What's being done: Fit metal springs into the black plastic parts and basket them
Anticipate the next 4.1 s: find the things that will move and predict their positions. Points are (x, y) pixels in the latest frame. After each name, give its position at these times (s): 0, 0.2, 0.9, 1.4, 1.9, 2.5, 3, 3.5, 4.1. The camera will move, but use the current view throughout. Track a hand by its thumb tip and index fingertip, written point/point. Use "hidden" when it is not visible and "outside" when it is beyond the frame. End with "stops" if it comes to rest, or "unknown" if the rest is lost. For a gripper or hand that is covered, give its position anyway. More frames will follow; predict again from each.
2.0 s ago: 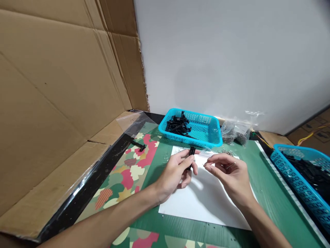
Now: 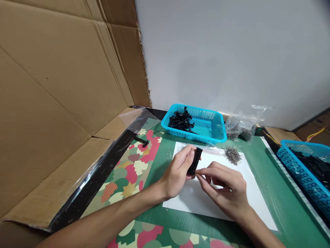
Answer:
black plastic part: (195, 161) (195, 162) (197, 164) (198, 167) (207, 163) (212, 181) (210, 183) (214, 182) (213, 183)
left hand: (197, 150)/(200, 162) (198, 150)/(198, 162) (199, 152)/(201, 165) (205, 155)/(206, 167) (206, 168)/(202, 159) (208, 184)/(208, 180) (210, 184)/(212, 183) (211, 185)/(211, 180) (212, 188)/(210, 183)
right hand: (201, 175)/(196, 176) (201, 175)/(196, 177) (202, 175)/(194, 174) (207, 172)/(197, 174) (210, 163)/(207, 168) (221, 146)/(215, 151) (216, 146)/(215, 156) (225, 142)/(221, 152) (227, 145)/(219, 148)

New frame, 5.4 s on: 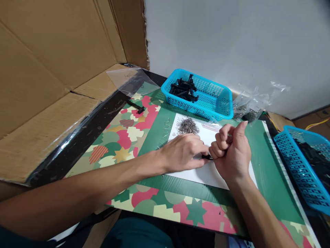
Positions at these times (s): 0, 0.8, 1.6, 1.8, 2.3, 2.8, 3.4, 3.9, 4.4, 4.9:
black plastic part: (207, 157) (210, 160) (206, 158) (206, 157) (204, 158) (210, 155) (206, 131) (208, 133) (208, 135) (208, 139)
left hand: (206, 159)/(203, 160) (206, 162)/(207, 161) (207, 160)/(202, 159) (207, 160)/(203, 159) (207, 161)/(201, 161) (205, 157)/(204, 153) (202, 135)/(198, 132) (203, 137)/(202, 134) (202, 141)/(205, 138) (202, 143)/(209, 140)
right hand: (247, 117)/(225, 138) (252, 118)/(235, 144) (248, 117)/(225, 143) (247, 117)/(225, 142) (238, 120)/(227, 146) (250, 114)/(233, 139) (230, 132)/(229, 138) (232, 137)/(230, 140) (238, 135)/(238, 139) (236, 138)/(235, 142)

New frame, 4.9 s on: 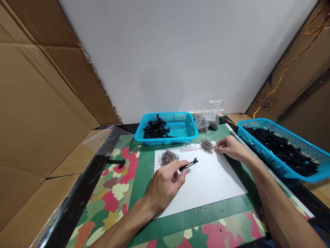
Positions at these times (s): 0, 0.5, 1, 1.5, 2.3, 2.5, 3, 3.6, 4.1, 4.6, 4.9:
black plastic part: (188, 165) (188, 157) (185, 157) (185, 158) (185, 157) (183, 158) (180, 155) (186, 161) (192, 170) stops
small metal spring: hidden hidden hidden hidden (194, 163) (189, 168) (186, 164) (198, 154) (197, 160) (194, 162) (195, 163)
left hand: (185, 171)/(190, 165) (185, 171)/(194, 165) (182, 168)/(189, 168) (179, 169)/(188, 169) (190, 169)/(191, 166) (191, 168)/(189, 170) (186, 164)/(184, 166) (184, 167)/(188, 162) (192, 180)/(193, 168) (190, 178)/(193, 171) (191, 178)/(193, 170)
right hand: (215, 149)/(216, 152) (216, 147)/(217, 151) (215, 150)/(217, 153) (215, 151)/(216, 155) (196, 168)/(198, 169) (189, 170)/(192, 174) (187, 164)/(188, 167) (196, 155)/(200, 158) (197, 163)/(200, 166) stops

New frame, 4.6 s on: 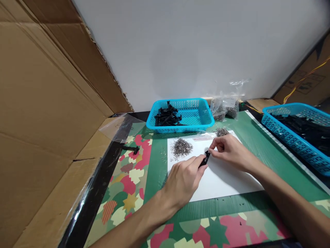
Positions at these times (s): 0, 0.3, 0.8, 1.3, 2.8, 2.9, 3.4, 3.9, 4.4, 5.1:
black plastic part: (205, 160) (205, 160) (205, 161) (209, 162) (208, 165) (208, 164) (271, 166) outside hidden hidden
left hand: (205, 167)/(207, 160) (205, 167)/(207, 159) (205, 169)/(207, 160) (208, 171)/(210, 163) (210, 171)/(213, 161) (209, 171)/(213, 160) (274, 177)/(282, 170) outside (279, 96)/(283, 96) (168, 105)/(163, 101)
right hand: (210, 150)/(212, 155) (211, 152)/(212, 155) (208, 152)/(212, 157) (213, 134)/(215, 138) (233, 118)/(225, 134) (233, 117)/(226, 133) (212, 123)/(208, 137) (199, 132)/(200, 142) (201, 133)/(202, 145) (209, 135)/(197, 144)

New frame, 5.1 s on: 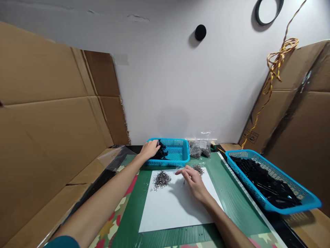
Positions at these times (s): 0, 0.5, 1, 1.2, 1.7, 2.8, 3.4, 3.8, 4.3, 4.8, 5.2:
black plastic part: hidden (155, 149) (152, 177) (150, 175) (155, 176) (161, 181) (156, 176) (158, 179) (157, 180) (161, 179) (166, 176)
left hand: (161, 144)/(159, 140) (154, 141)/(152, 145) (154, 166)/(153, 173) (155, 166)/(154, 170) (160, 172)/(160, 180) (168, 180)/(165, 187) (165, 174)/(163, 179) (166, 178)/(166, 182) (166, 177)/(165, 183) (166, 185)/(168, 180) (168, 184)/(170, 168)
right hand: (182, 169)/(176, 177) (178, 179)/(181, 189) (161, 192)/(159, 194) (164, 192)/(162, 194) (169, 189)/(168, 192) (169, 184)/(170, 186) (170, 182)/(169, 184) (168, 182)/(168, 185) (168, 183)/(167, 184) (170, 178)/(171, 181) (173, 181)/(172, 183)

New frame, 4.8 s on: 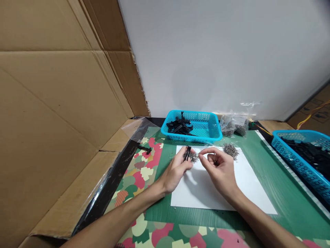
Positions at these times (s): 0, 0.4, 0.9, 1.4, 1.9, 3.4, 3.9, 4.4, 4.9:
black plastic part: (187, 154) (193, 151) (195, 153) (198, 156) (194, 156) (200, 159) (202, 160) (209, 173) (205, 174)
small metal spring: (199, 154) (200, 155) (197, 162) (195, 164) (193, 164) hidden hidden hidden hidden
left hand: (194, 161)/(195, 156) (196, 160)/(195, 142) (194, 163)/(198, 143) (192, 166)/(202, 147) (191, 165)/(197, 142) (199, 168)/(204, 149) (199, 165)/(197, 161) (204, 179)/(205, 174) (202, 177)/(204, 174)
right hand: (200, 155)/(200, 157) (203, 158)/(202, 160) (202, 163)/(200, 170) (200, 165)/(203, 177) (199, 165)/(196, 168) (204, 162)/(198, 163) (204, 159)/(201, 154) (205, 152)/(206, 161) (202, 153)/(207, 168)

